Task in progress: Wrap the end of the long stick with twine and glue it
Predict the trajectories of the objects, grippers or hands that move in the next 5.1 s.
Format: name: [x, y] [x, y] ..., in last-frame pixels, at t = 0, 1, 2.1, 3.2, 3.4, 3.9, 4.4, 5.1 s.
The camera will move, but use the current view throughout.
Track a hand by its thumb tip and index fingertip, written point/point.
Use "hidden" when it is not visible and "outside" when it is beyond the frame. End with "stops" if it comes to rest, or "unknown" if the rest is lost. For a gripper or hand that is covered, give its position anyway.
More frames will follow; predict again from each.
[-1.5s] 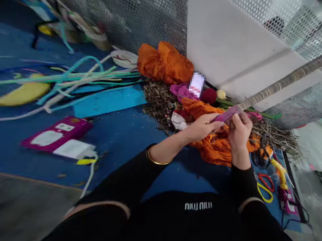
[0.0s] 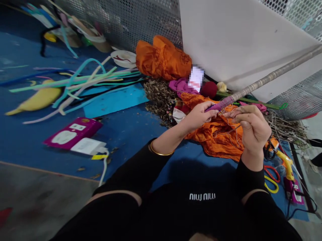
long twine-wrapped stick with purple end: [267, 80] [274, 115] [224, 114] [265, 75] [267, 72] [272, 73] [263, 92] [269, 113]
small ball of twine: [241, 116] [235, 110] [299, 129] [228, 111] [229, 114] [230, 119] [234, 115] [232, 108]
left hand: [218, 112]/[218, 111] [224, 123]/[224, 116] [175, 106]/[172, 99] [221, 107]/[218, 104] [222, 113]/[220, 109] [220, 109]/[218, 109] [221, 115]/[216, 112] [222, 123]/[220, 120]
right hand: [242, 121]/[230, 122] [236, 105]/[226, 113] [320, 117]/[308, 123] [241, 110]/[228, 118] [239, 101]/[232, 115] [233, 107]/[227, 119] [232, 118]/[223, 124] [232, 105]/[224, 111]

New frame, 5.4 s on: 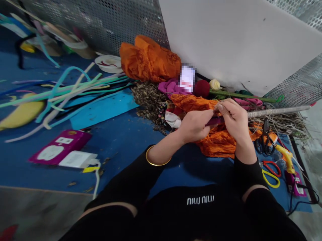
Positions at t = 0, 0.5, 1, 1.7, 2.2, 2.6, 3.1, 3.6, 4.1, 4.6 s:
long twine-wrapped stick with purple end: [264, 112] [265, 108] [220, 98] [242, 101] [257, 72] [248, 66] [245, 65] [255, 62] [256, 81] [249, 77]
small ball of twine: [221, 109] [230, 103] [280, 110] [279, 119] [256, 114] [220, 106] [219, 113] [225, 110] [226, 112] [224, 112]
left hand: [214, 124]/[215, 119] [211, 121]/[214, 114] [176, 103]/[178, 97] [171, 105]/[169, 97] [210, 106]/[206, 107] [209, 102]/[206, 103] [210, 108]/[210, 107] [212, 109]/[211, 102] [217, 111]/[214, 113] [220, 117]/[216, 121]
right hand: [217, 104]/[215, 115] [228, 101]/[226, 109] [282, 97]/[280, 103] [279, 107]/[278, 112] [226, 100]/[224, 93] [221, 103]/[214, 111] [225, 94]/[223, 112] [236, 90]/[227, 105] [225, 98]/[227, 102] [223, 98]/[222, 101]

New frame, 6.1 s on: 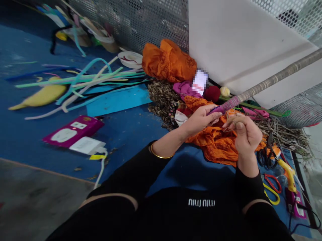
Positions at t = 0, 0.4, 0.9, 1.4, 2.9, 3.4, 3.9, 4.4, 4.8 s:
long twine-wrapped stick with purple end: [269, 82] [264, 78] [267, 112] [266, 117] [248, 109] [241, 116] [262, 82] [269, 68] [268, 72]
small ball of twine: [234, 123] [225, 127] [244, 118] [238, 117] [296, 131] [296, 133] [286, 131] [226, 118] [231, 117]
left hand: [229, 113]/[221, 116] [225, 111]/[218, 114] [227, 122]/[219, 126] [225, 124]/[220, 128] [203, 108]/[204, 104] [194, 109]/[194, 106] [203, 100]/[199, 100] [221, 104]/[215, 107] [223, 108]/[217, 113]
right hand: [238, 123]/[229, 129] [222, 128]/[219, 135] [251, 116]/[240, 122] [242, 113]/[235, 122] [301, 120]/[299, 121] [303, 125]/[306, 126] [281, 122]/[290, 123] [220, 114]/[219, 122] [239, 108]/[231, 121]

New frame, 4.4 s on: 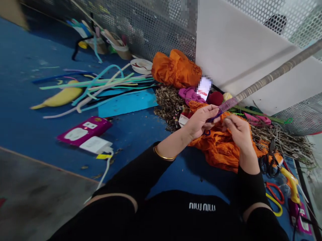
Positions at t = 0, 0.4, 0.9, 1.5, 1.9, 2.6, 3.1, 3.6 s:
long twine-wrapped stick with purple end: [269, 78] [268, 81] [268, 84] [271, 94] [270, 87] [263, 95] [264, 111] [268, 124]
small ball of twine: [228, 123] [233, 122] [235, 123] [235, 123] [235, 121] [236, 123] [243, 130] [239, 118]
left hand: [224, 110]/[217, 112] [225, 114]/[220, 119] [225, 113]/[220, 115] [232, 122]/[224, 126] [231, 120]/[225, 123] [224, 120]/[223, 121] [226, 125]/[223, 128] [227, 131]/[224, 132]
right hand: [222, 119]/[221, 127] [241, 114]/[233, 127] [247, 110]/[237, 119] [237, 111]/[234, 111] [248, 108]/[236, 113] [230, 124]/[222, 128] [245, 135]/[233, 138] [238, 117]/[227, 123]

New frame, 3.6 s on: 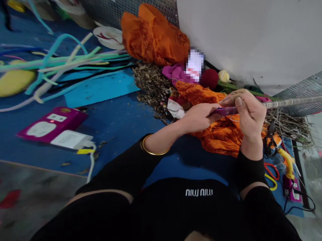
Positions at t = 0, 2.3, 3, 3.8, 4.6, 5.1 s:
long twine-wrapped stick with purple end: [272, 105] [234, 101] [265, 80] [275, 57] [267, 90] [273, 91]
small ball of twine: [236, 99] [308, 124] [298, 118] [234, 100] [223, 120] [247, 107]
left hand: [223, 115]/[220, 117] [186, 93]/[188, 90] [180, 88]/[178, 85] [222, 93]/[217, 98] [227, 114]/[220, 113] [227, 113]/[222, 112]
right hand: [236, 98]/[222, 107] [319, 107]/[313, 115] [302, 105]/[299, 114] [238, 100]/[226, 110] [224, 111]/[216, 123] [247, 108]/[235, 120]

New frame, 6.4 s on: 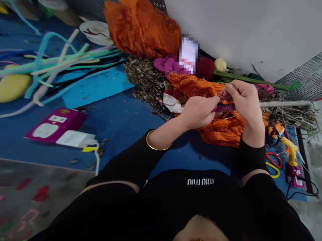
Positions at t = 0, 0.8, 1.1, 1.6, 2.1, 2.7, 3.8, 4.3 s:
long twine-wrapped stick with purple end: [264, 104] [249, 92] [241, 77] [226, 90] [268, 16] [262, 14] [261, 63] [268, 86]
small ball of twine: hidden [259, 92] [308, 104] [307, 107] [308, 102] [221, 87] [223, 101] [231, 82]
left hand: [216, 111]/[215, 105] [209, 99]/[209, 91] [186, 83]/[186, 75] [162, 82]/[165, 79] [178, 71]/[174, 70] [209, 76]/[201, 81] [221, 98]/[213, 99] [218, 103]/[214, 104]

